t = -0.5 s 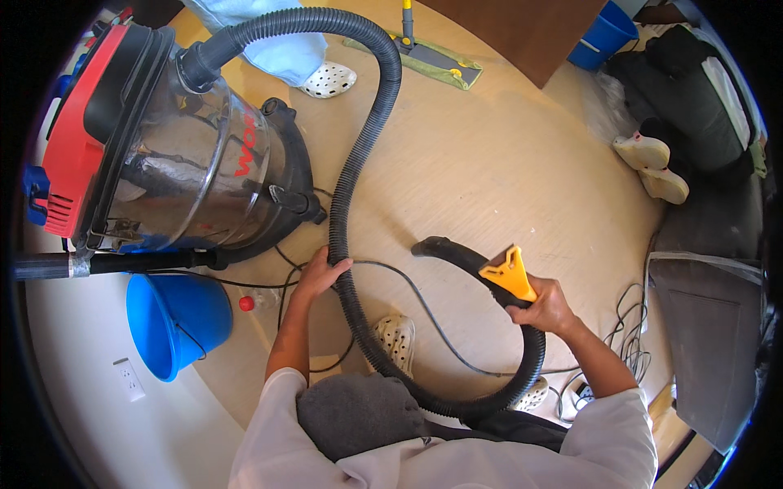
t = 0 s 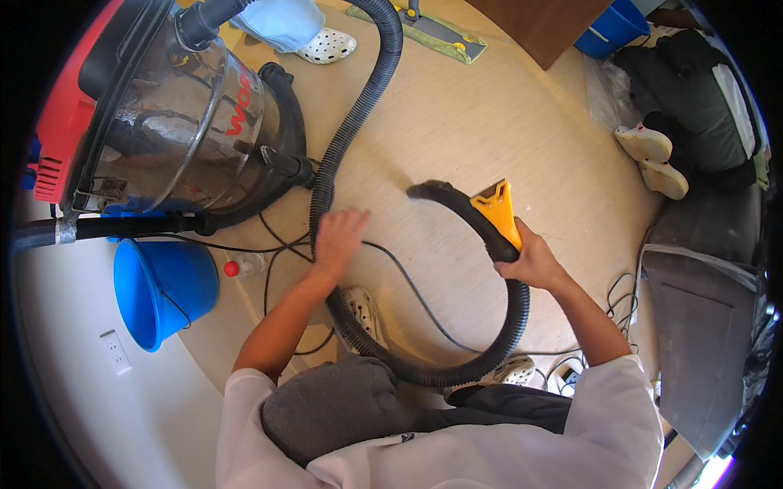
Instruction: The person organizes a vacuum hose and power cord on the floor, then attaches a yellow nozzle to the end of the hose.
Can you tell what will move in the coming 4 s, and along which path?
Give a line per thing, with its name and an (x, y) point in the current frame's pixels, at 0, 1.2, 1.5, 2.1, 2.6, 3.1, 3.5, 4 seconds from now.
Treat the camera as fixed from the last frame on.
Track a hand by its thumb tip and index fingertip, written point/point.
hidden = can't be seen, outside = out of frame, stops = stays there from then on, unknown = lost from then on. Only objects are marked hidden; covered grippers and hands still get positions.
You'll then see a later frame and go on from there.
black ribbed vacuum hose: (321, 226) (368, 225) (376, 207) (399, 308) (391, 337) (374, 322) stops
yellow plastic scraper tool: (503, 218) (576, 309) (585, 326) (524, 467) (486, 471) (495, 413) (500, 358) (488, 366)
left hand: (353, 231)/(354, 210) (435, 322)/(442, 327) (437, 334)/(441, 341) (424, 352)/(437, 340) (454, 310)/(461, 303) (450, 354)/(465, 351) (443, 315)/(460, 309) (453, 305)/(467, 298)
right hand: (496, 267)/(497, 224) (553, 334)/(566, 313) (556, 346)/(571, 335) (502, 455)/(513, 454) (476, 461)/(486, 465) (486, 427)/(485, 425) (483, 376)/(502, 362) (477, 384)/(493, 368)

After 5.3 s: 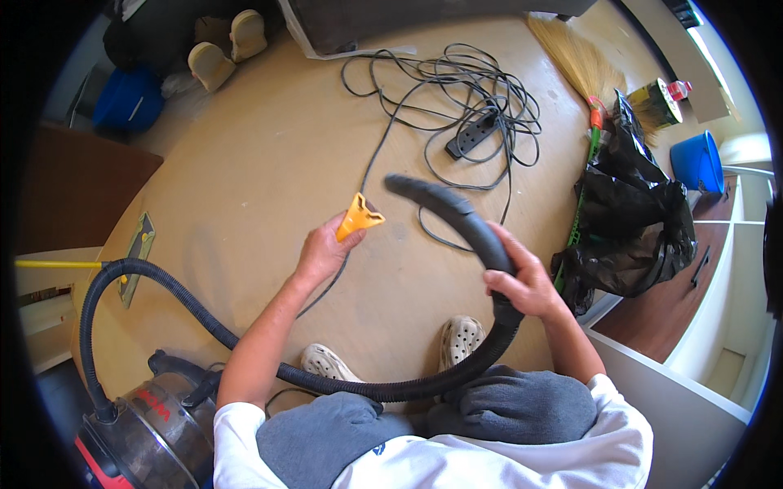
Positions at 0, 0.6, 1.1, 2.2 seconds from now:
black ribbed vacuum hose: (312, 383) (309, 372) (304, 375) (222, 350)
yellow plastic scraper tool: (352, 222) (300, 255) (265, 254) (231, 261)
left hand: (364, 231)/(355, 214) (306, 262)/(299, 260) (273, 254)/(274, 261) (228, 254)/(242, 260)
right hand: (486, 277)/(486, 227) (460, 285)/(460, 255) (489, 285)/(498, 240) (325, 90)/(332, 57)

